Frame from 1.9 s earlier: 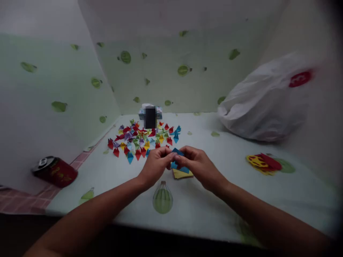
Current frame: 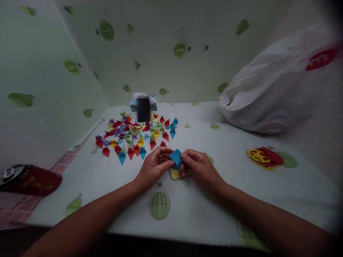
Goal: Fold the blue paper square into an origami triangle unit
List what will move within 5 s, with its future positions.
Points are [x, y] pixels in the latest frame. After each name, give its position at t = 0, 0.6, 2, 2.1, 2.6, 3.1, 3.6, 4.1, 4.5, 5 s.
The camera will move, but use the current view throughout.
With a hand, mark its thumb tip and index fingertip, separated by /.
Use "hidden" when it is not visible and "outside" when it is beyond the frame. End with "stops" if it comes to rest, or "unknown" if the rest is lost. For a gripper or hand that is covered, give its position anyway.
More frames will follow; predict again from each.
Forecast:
left hand: [176, 162]/[172, 153] [174, 159]/[171, 154] [174, 161]/[173, 162] [173, 159]/[174, 157] [172, 159]/[172, 157] [175, 163]/[175, 156] [175, 161]/[174, 160] [176, 161]/[173, 164] [172, 156]/[173, 157] [176, 162]/[173, 162]
right hand: [179, 153]/[183, 165] [178, 155]/[182, 166] [180, 160]/[183, 165] [181, 158]/[183, 162] [178, 158]/[178, 155] [179, 156]/[180, 159] [177, 163]/[179, 163] [178, 162]/[182, 167] [180, 155]/[179, 161] [179, 157]/[180, 163]

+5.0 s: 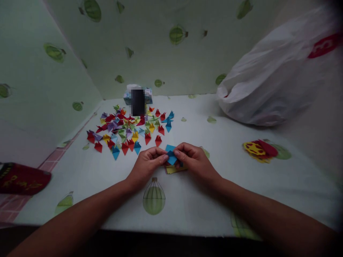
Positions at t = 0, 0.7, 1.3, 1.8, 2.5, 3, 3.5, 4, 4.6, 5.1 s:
left hand: [170, 156]/[168, 156] [168, 154]/[166, 154] [169, 157]/[168, 156] [170, 157]/[167, 152] [171, 159]/[167, 155] [171, 158]/[166, 160] [172, 160]/[167, 159] [173, 160]/[170, 156] [174, 160]/[170, 164] [174, 163]/[168, 168]
right hand: [173, 151]/[175, 157] [172, 159]/[169, 160] [172, 159]/[172, 164] [173, 157]/[175, 157] [172, 155]/[175, 150] [172, 157]/[174, 150] [172, 160]/[174, 151] [171, 162]/[172, 153] [171, 155]/[174, 161] [171, 155]/[176, 160]

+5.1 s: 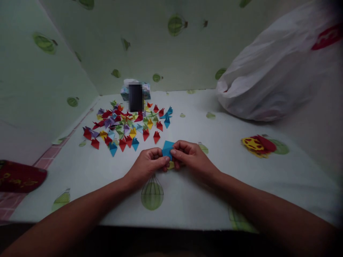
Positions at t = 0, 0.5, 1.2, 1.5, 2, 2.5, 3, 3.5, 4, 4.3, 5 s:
left hand: [173, 159]/[166, 164] [171, 157]/[163, 162] [173, 160]/[165, 164] [171, 156]/[164, 161] [171, 157]/[165, 162] [168, 150]/[169, 156] [171, 157]/[164, 150] [171, 157]/[166, 154] [169, 157]/[164, 154] [167, 157]/[164, 155] [169, 157]/[167, 155]
right hand: [169, 151]/[174, 156] [168, 151]/[173, 157] [172, 148]/[176, 161] [168, 152]/[175, 158] [168, 153]/[175, 158] [170, 154]/[176, 158] [170, 154]/[176, 158] [170, 155]/[172, 154] [172, 157]/[172, 155] stops

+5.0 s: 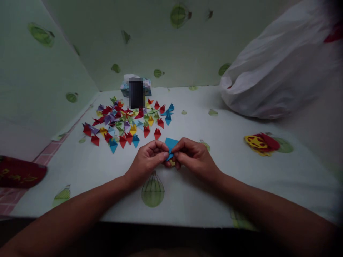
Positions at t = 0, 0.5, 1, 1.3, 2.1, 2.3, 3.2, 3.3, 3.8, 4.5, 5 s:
left hand: [171, 154]/[168, 152] [171, 153]/[168, 148] [173, 154]/[168, 148] [171, 152]/[167, 149] [166, 147]/[166, 147] [165, 147]/[167, 147] [172, 154]/[167, 149] [172, 154]/[167, 149] [172, 154]/[167, 151] [167, 154]/[166, 153] [171, 155]/[167, 150]
right hand: [175, 156]/[175, 155] [171, 149]/[173, 149] [172, 147]/[174, 150] [171, 147]/[175, 150] [172, 148]/[173, 150] [172, 148]/[173, 150] [172, 148]/[174, 151] [172, 148]/[174, 151] [171, 152]/[172, 150] [177, 154]/[173, 155] [175, 153]/[171, 154]

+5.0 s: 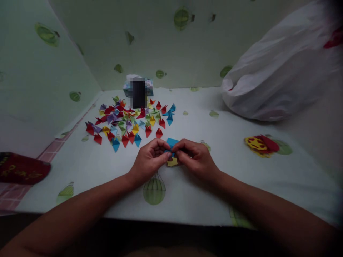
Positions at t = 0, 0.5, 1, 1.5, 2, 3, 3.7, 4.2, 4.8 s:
right hand: [177, 152]/[173, 153] [173, 148]/[177, 154] [172, 151]/[177, 157] [174, 148]/[180, 157] [173, 149]/[180, 159] [170, 152]/[180, 163] [171, 150]/[179, 163] [170, 155]/[175, 163] [175, 155]/[176, 151]

